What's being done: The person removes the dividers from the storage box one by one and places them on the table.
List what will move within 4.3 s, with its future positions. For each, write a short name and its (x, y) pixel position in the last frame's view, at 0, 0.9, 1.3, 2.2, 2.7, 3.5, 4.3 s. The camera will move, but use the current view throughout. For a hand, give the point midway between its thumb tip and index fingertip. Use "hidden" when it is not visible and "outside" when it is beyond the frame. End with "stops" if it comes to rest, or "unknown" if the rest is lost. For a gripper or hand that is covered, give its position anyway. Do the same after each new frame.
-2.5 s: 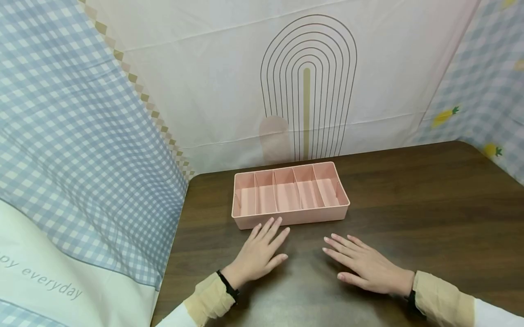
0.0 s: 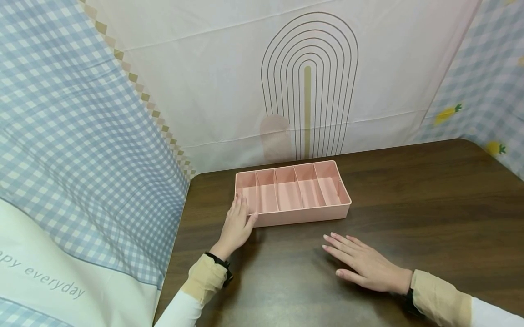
left hand: (253, 204) (242, 198) (241, 196) (238, 191) (237, 188) unknown
right hand: (331, 259) (330, 259) (329, 257) (327, 257) (326, 256) (316, 253) (306, 245)

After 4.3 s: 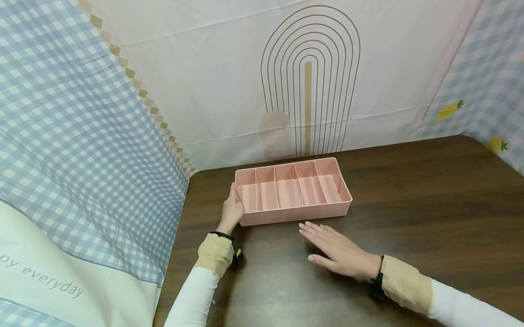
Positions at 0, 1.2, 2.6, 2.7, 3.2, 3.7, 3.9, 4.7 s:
right hand: (306, 243) (294, 231) (279, 212) (277, 211) (273, 209) (270, 206) (269, 204) (264, 205)

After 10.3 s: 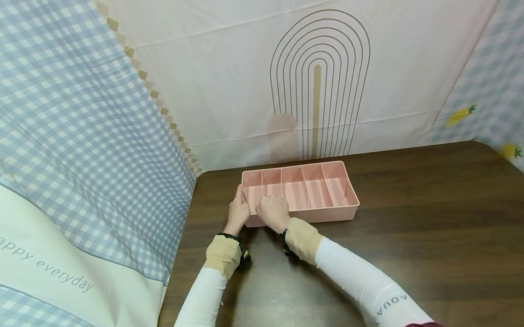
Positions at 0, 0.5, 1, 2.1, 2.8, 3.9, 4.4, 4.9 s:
right hand: (265, 209) (266, 208) (265, 206) (265, 204) (265, 203) (264, 200) stops

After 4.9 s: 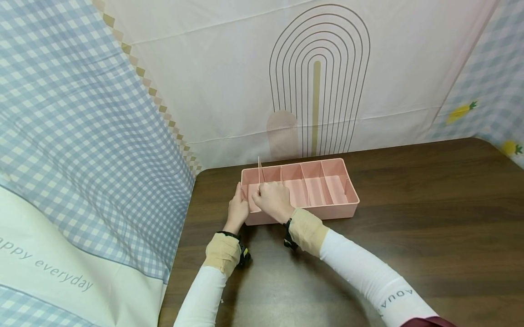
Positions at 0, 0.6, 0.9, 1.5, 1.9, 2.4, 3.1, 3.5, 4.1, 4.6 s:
pink plastic divider: (261, 179) (261, 178) (261, 177) (261, 177) (261, 177) (263, 178) (263, 181) (263, 185) (263, 190) (263, 195)
right hand: (264, 196) (263, 194) (263, 194) (265, 192) (267, 192) (270, 192) (274, 194) (277, 196) (277, 202) (278, 207)

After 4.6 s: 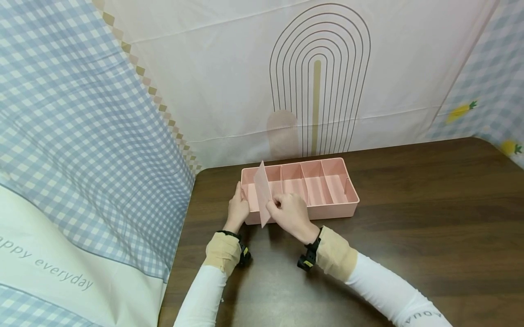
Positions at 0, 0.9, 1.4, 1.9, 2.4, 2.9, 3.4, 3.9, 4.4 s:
pink plastic divider: (263, 194) (265, 204) (266, 208) (269, 215) (270, 220) (272, 224) (273, 233) (277, 241) (282, 244)
right hand: (278, 207) (282, 217) (284, 221) (287, 227) (288, 231) (292, 235) (294, 243) (297, 248) (300, 251)

